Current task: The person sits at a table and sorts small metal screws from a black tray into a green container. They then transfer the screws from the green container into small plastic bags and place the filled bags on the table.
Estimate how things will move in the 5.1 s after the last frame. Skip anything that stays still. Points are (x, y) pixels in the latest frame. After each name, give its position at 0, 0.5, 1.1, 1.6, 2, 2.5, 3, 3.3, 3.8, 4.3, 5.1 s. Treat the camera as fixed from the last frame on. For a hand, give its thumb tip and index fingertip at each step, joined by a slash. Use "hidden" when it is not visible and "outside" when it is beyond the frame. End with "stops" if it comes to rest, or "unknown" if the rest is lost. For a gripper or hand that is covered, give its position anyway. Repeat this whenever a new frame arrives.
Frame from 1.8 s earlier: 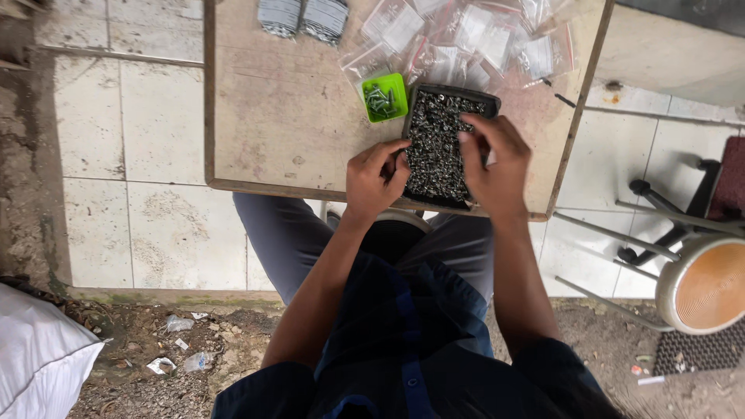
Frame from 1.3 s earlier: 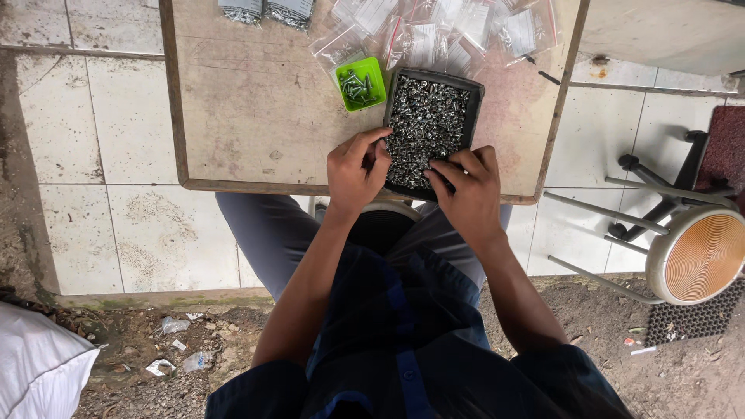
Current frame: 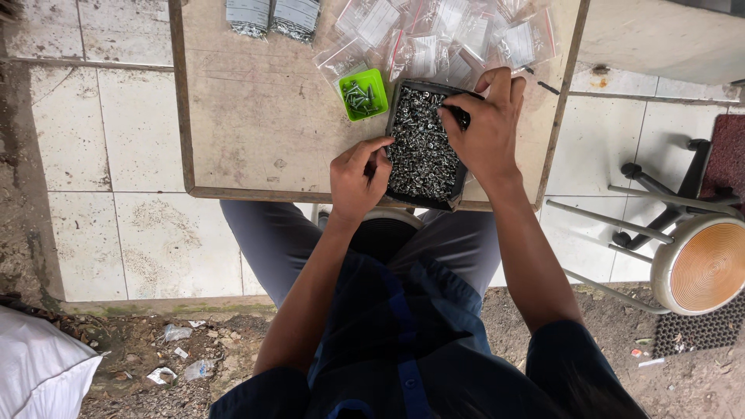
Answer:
right hand: (438, 105)/(443, 99) (440, 126)/(421, 123) (433, 164)/(419, 164) (409, 165)/(411, 168) (423, 129)/(418, 129) (431, 149)/(425, 144) (426, 181)/(420, 177) (480, 150)/(481, 137) (452, 143)/(449, 136) (447, 145)/(449, 142) (408, 115)/(403, 96)

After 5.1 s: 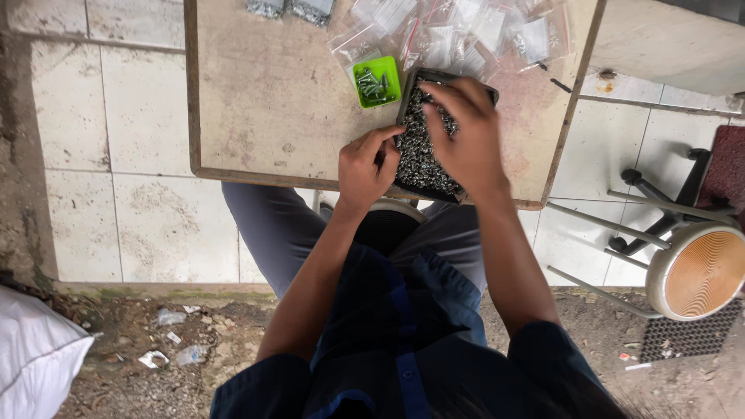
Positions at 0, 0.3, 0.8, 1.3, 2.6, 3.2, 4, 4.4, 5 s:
right hand: (425, 103)/(422, 83) (462, 159)/(458, 144) (468, 172)/(471, 161) (468, 159)/(468, 150) (460, 118)/(457, 113) (452, 139)/(453, 136) (424, 121)/(424, 120) (471, 122)/(471, 117) (480, 96)/(468, 97)

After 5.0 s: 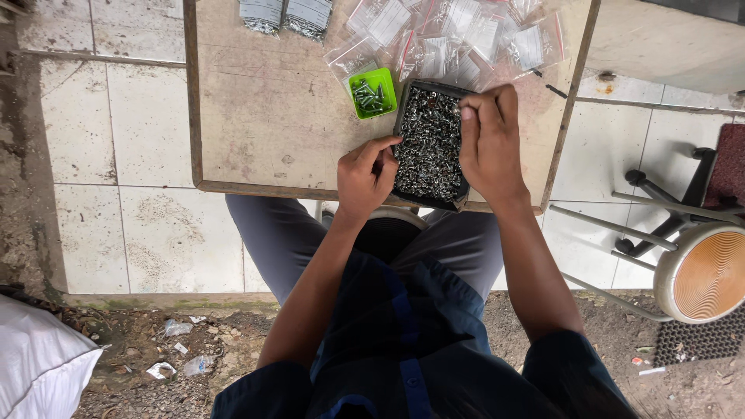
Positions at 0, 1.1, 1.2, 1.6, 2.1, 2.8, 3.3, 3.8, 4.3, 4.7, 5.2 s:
left hand: (386, 148)/(402, 140) (386, 149)/(400, 140) (384, 147)/(399, 138) (385, 146)/(400, 137) (386, 149)/(402, 140) (384, 148)/(402, 139) (385, 148)/(400, 141) (394, 152)/(403, 140) (379, 157)/(388, 164) (381, 152)/(388, 163) (409, 149)/(407, 152)
right hand: (472, 106)/(460, 107) (438, 95)/(443, 90) (448, 88)/(442, 84) (441, 103)/(437, 90) (445, 119)/(442, 111) (436, 127)/(439, 121) (434, 94)/(437, 70) (506, 116)/(499, 106) stops

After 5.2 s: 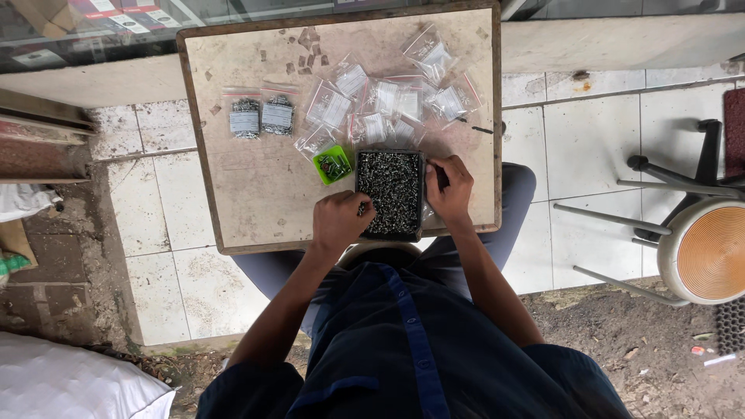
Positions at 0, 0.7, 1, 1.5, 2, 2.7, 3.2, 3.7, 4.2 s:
small metal screw: (363, 208) (344, 192) (324, 178) hidden hidden hidden hidden hidden hidden
left hand: (366, 200)/(366, 202) (348, 192)/(343, 191) (321, 182)/(322, 177) (367, 219)/(370, 211) (361, 224)/(371, 220) (360, 204)/(362, 200) (369, 175)/(364, 185) (372, 174)/(366, 178) (365, 170)/(360, 176)
right hand: (431, 162)/(429, 161) (432, 162)/(428, 159) (433, 162)/(429, 159) (419, 196)/(423, 177) (414, 194)/(406, 185) (388, 176)/(385, 173) (396, 173)/(395, 173) stops

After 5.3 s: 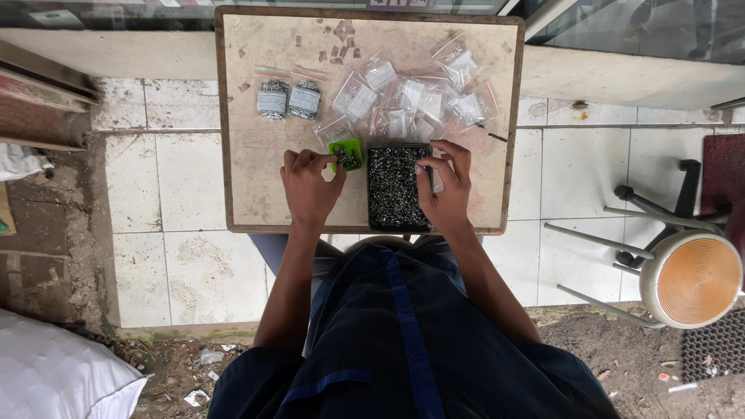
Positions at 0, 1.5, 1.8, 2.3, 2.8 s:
left hand: (336, 166)/(336, 163) (375, 165)/(373, 169) (353, 155)/(355, 150) (371, 170)/(373, 161) (372, 158)/(372, 158)
right hand: (420, 164)/(417, 164) (448, 178)/(446, 174) stops

